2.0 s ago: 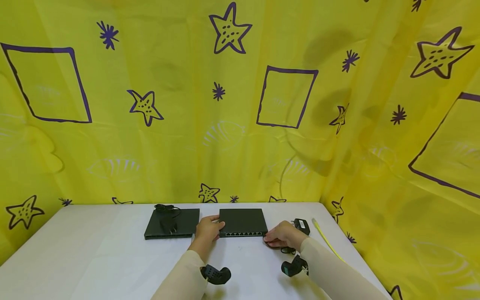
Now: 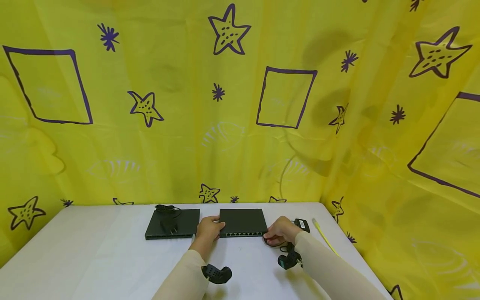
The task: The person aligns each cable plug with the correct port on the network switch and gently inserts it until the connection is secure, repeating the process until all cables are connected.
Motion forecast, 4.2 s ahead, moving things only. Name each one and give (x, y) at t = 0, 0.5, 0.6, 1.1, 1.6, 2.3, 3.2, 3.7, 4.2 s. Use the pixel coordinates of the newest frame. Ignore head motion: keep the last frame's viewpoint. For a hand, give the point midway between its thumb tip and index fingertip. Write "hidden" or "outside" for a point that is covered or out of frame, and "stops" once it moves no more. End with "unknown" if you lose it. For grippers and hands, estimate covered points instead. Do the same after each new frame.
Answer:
right hand: (270, 237) (275, 227) (279, 223) (305, 216) (311, 225) (309, 225) (305, 226) (304, 223) (303, 220)

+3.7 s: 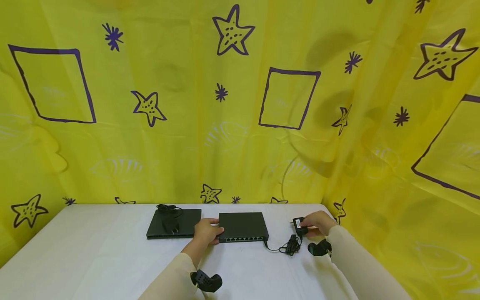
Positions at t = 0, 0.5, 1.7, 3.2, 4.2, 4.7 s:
black power adapter with cord and white label: (300, 225) (297, 220) (284, 202) (247, 203) (239, 214) (237, 215)
right hand: (306, 225) (304, 222) (291, 202) (253, 202) (245, 212) (244, 213)

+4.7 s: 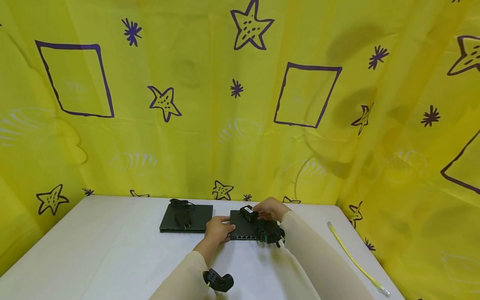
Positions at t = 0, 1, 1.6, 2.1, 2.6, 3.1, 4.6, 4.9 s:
right hand: (256, 211) (261, 209) (270, 221) (268, 230) (268, 231) (273, 226) (281, 220) (300, 209)

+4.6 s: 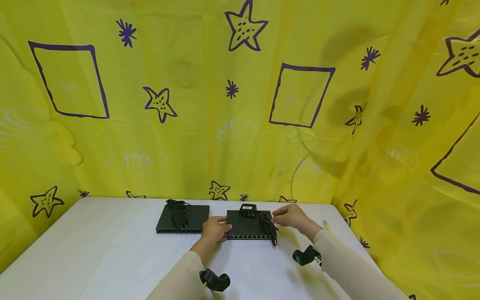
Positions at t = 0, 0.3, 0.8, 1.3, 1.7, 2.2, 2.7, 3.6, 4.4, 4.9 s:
yellow ethernet cable: (329, 229) (329, 229) (329, 229) (329, 229) (338, 237) (338, 238) (336, 238) (353, 262) (334, 273) (324, 281)
right hand: (277, 219) (296, 208) (329, 216) (330, 223) (330, 226) (330, 226) (332, 226) (318, 226) (302, 238) (294, 245)

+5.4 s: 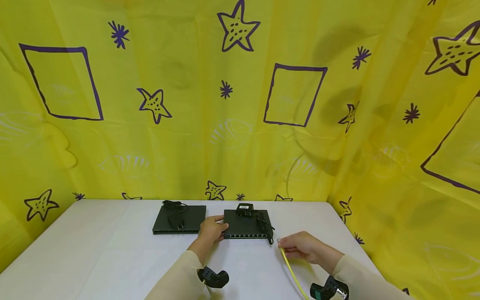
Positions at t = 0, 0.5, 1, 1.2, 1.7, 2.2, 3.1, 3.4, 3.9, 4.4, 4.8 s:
yellow ethernet cable: (295, 279) (278, 282) (261, 282) (257, 282) (249, 277) stops
right hand: (282, 247) (267, 252) (252, 253) (248, 252) (245, 246) (246, 242) stops

